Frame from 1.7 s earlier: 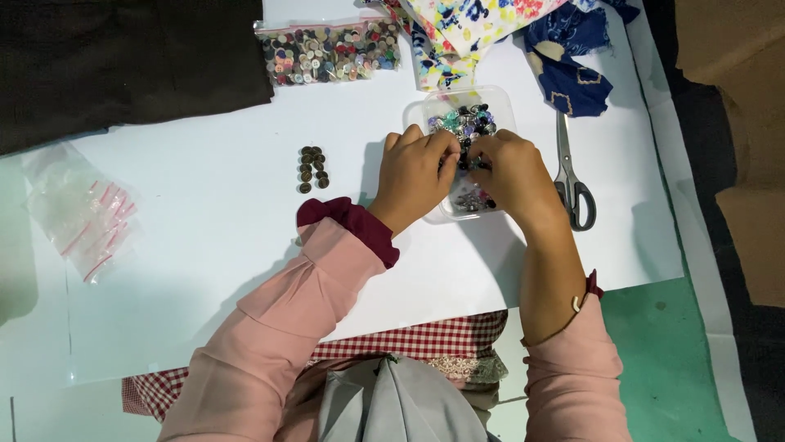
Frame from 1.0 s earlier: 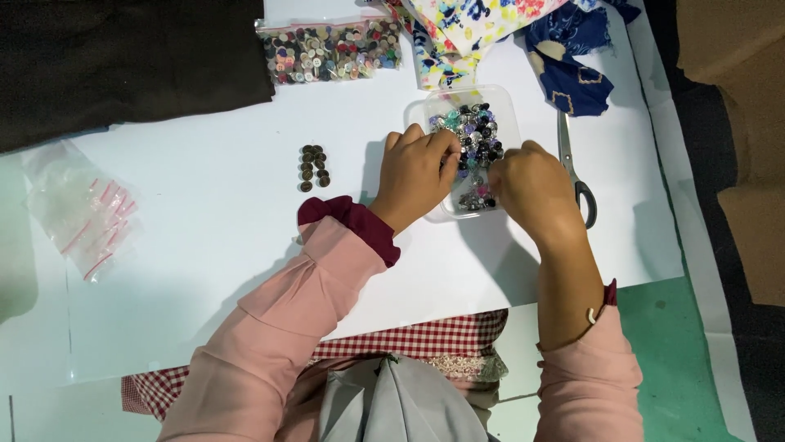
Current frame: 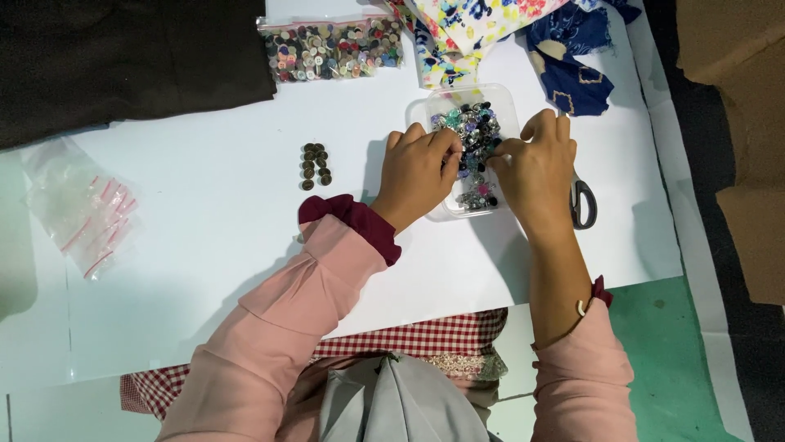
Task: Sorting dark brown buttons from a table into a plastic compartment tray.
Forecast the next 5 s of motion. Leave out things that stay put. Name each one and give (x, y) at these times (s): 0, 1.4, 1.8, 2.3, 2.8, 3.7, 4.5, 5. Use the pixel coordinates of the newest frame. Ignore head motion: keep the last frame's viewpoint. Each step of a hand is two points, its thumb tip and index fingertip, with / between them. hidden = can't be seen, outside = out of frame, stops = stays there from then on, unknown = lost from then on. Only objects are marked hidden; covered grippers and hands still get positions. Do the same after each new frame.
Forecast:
left hand: (455, 156)/(455, 153) (303, 197)/(303, 194) (305, 199)/(305, 193) (306, 187)/(304, 183) (433, 185)/(436, 178) (457, 158)/(457, 158) (461, 162)/(466, 152) (471, 147)/(473, 141)
right hand: (496, 160)/(502, 157) (347, 183)/(340, 178) (336, 189)/(331, 182) (412, 147)/(405, 138) (489, 134)/(480, 128) (489, 154)/(491, 154) (481, 159)/(484, 159) (488, 135)/(484, 138)

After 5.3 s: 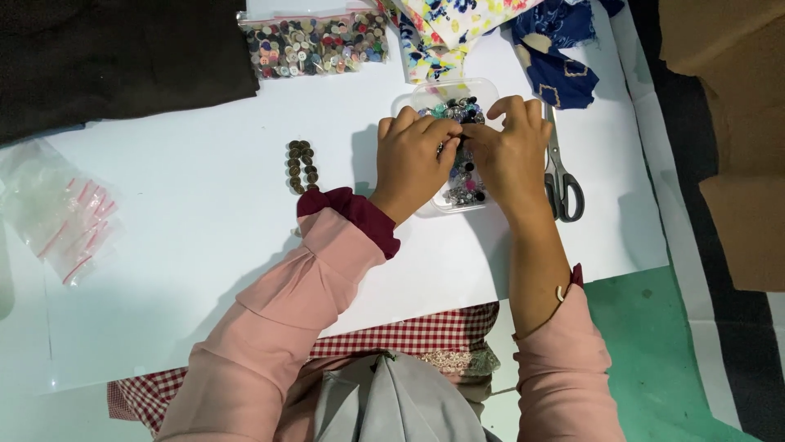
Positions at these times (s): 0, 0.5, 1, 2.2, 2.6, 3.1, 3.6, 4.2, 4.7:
dark brown button: hidden (454, 148) (328, 180) hidden hidden (300, 202) stops
dark brown button: hidden (478, 122) (451, 117) (317, 197) stops
left hand: (454, 142)/(457, 133) (449, 156)/(452, 147) (319, 186)/(322, 180) (287, 202)/(287, 196) (352, 207)/(357, 199) (445, 152)/(452, 139) (455, 151)/(454, 147) (467, 147)/(453, 150) (472, 153)/(455, 155)
right hand: (473, 138)/(469, 135) (476, 125)/(483, 129) (442, 127)/(455, 116) (336, 186)/(329, 176) (493, 120)/(480, 109) (471, 142)/(460, 131) (481, 123)/(474, 110) (489, 116)/(478, 107) (478, 127)/(478, 123)

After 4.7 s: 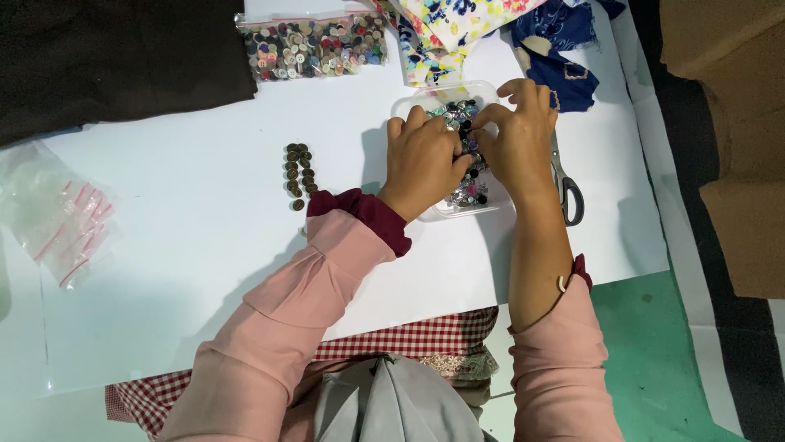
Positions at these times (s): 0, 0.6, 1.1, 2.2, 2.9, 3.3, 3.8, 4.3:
dark brown button: hidden hidden (370, 166) (299, 212) hidden hidden hidden hidden
dark brown button: hidden hidden (457, 113) (312, 206) hidden hidden hidden hidden
left hand: (469, 156)/(453, 159) (457, 144)/(460, 147) (367, 171)/(359, 170) (300, 213)/(295, 207) (355, 214)/(353, 202) (434, 143)/(436, 136) (430, 141)/(434, 122) (432, 146)/(440, 139)
right hand: (476, 130)/(476, 127) (477, 119)/(478, 116) (463, 110)/(463, 113) (319, 205)/(322, 201) (434, 142)/(427, 124) (491, 110)/(480, 105) (457, 139)/(451, 112) (476, 142)/(467, 135)

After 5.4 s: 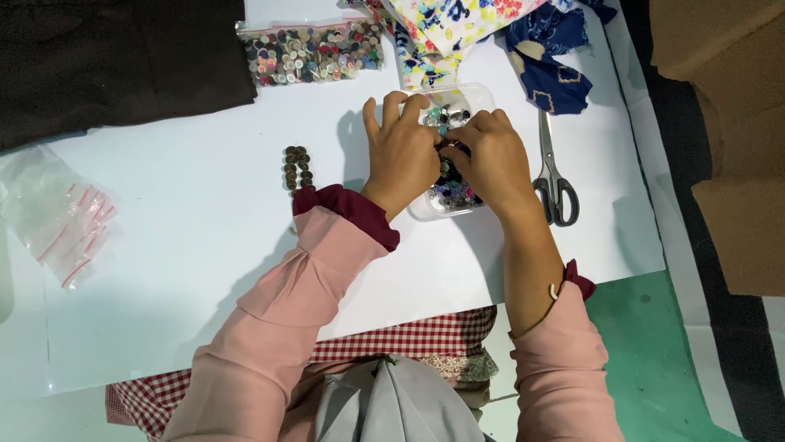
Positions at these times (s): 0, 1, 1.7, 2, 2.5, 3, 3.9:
dark brown button: hidden (433, 107) (436, 119) (433, 120) (433, 114) (432, 110) (408, 130)
left hand: (429, 145)/(434, 147) (430, 110)/(436, 98) (431, 125)/(435, 116) (429, 128)/(433, 118) (428, 120)/(432, 112) (428, 117)/(431, 107) (406, 135)/(409, 127)
right hand: (449, 146)/(449, 137) (445, 139)/(431, 128) (429, 158)/(429, 145) (455, 148)/(446, 134) (467, 131)/(456, 120) (443, 141)/(435, 134) (453, 127)/(455, 121)

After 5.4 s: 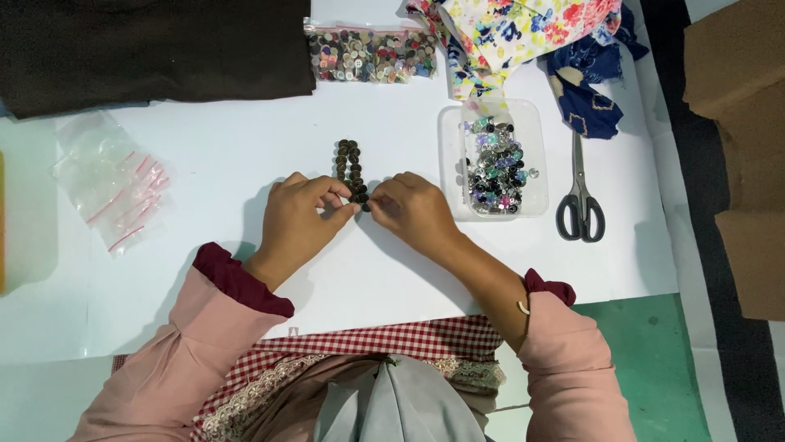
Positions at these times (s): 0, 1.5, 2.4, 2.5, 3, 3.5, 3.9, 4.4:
dark brown button: hidden hidden (531, 118) (529, 118) (514, 123) (496, 142) stops
left hand: (350, 208)/(346, 200) (465, 126)/(475, 141) (493, 156)/(498, 151) (485, 141)/(492, 148) (517, 131)/(522, 121) (491, 144)/(496, 145) (486, 147)/(498, 135) (489, 145)/(496, 144)
right hand: (371, 201)/(374, 197) (517, 137)/(511, 126) (537, 122)/(534, 109) (535, 122)/(533, 110) (524, 120)/(529, 106) (531, 144)/(528, 152) (526, 135)/(521, 133) (523, 137)/(515, 139)

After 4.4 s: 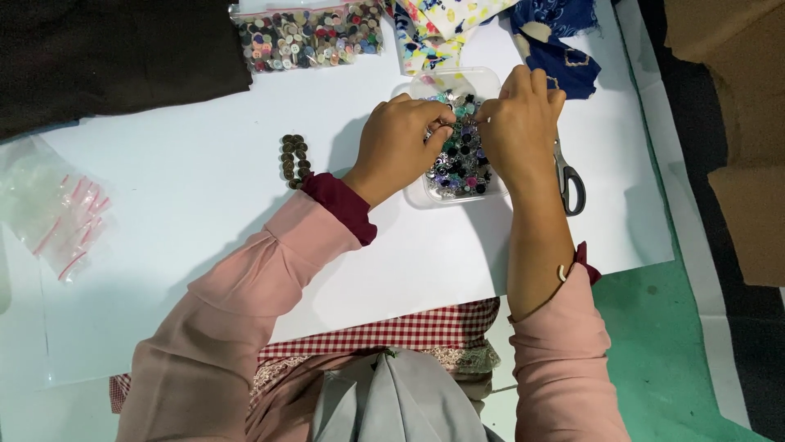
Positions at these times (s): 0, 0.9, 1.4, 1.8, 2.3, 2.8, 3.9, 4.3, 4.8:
dark brown button: (451, 124) (449, 107) (371, 153) (303, 193) (299, 209) (302, 208) hidden hidden hidden
dark brown button: hidden (461, 111) (410, 122) (319, 219) (314, 210) (321, 209) hidden hidden hidden
left hand: (444, 129)/(451, 126) (450, 120)/(453, 101) (400, 125)/(405, 117) (291, 197)/(294, 190) (288, 221)/(288, 210) (274, 207)/(274, 200) (406, 187)/(407, 178) (430, 161)/(435, 155) (431, 143)/(432, 154)
right hand: (487, 113)/(479, 116) (467, 110)/(466, 106) (410, 132)/(415, 116) (328, 214)/(323, 206) (325, 208)/(319, 203) (333, 204)/(326, 194) (458, 146)/(449, 134) (477, 131)/(467, 128) (465, 180)/(460, 154)

